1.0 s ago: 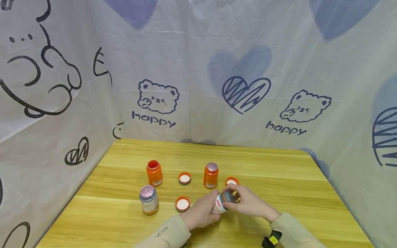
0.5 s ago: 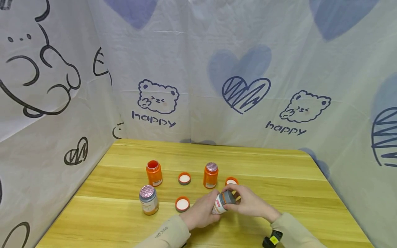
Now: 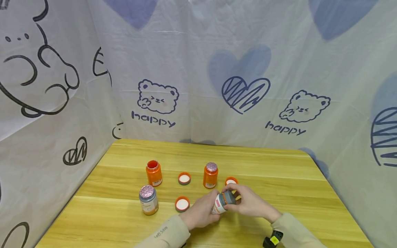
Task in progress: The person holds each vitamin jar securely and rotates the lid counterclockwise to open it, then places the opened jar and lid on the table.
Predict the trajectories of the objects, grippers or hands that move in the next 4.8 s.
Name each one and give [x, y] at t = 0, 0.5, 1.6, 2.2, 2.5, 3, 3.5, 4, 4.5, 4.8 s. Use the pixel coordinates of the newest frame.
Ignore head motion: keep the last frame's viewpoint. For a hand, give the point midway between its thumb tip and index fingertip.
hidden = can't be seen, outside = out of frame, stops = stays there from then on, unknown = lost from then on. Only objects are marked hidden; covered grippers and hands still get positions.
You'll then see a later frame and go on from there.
grey vitamin jar with white label: [221, 203] [220, 203] [218, 201] [218, 195] [217, 190] [216, 189] [215, 188] [213, 192] [212, 196] [212, 197]
left hand: [219, 203] [219, 203] [218, 199] [217, 193] [218, 188] [219, 186] [217, 184] [214, 187] [214, 192] [215, 193]
right hand: [220, 196] [221, 195] [227, 191] [229, 188] [230, 187] [231, 190] [230, 189] [228, 191] [227, 194] [227, 197]

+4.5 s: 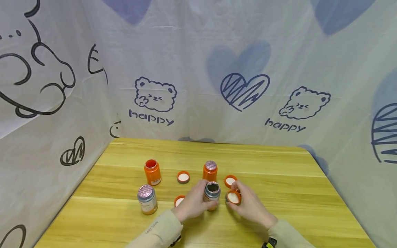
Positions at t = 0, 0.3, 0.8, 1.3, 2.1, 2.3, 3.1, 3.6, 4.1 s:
left hand: [214, 191] [214, 192] [210, 193] [209, 195] [208, 197] [211, 195] [213, 195] [213, 197] [213, 199]
right hand: [226, 193] [226, 195] [226, 196] [226, 197] [228, 198] [228, 199] stops

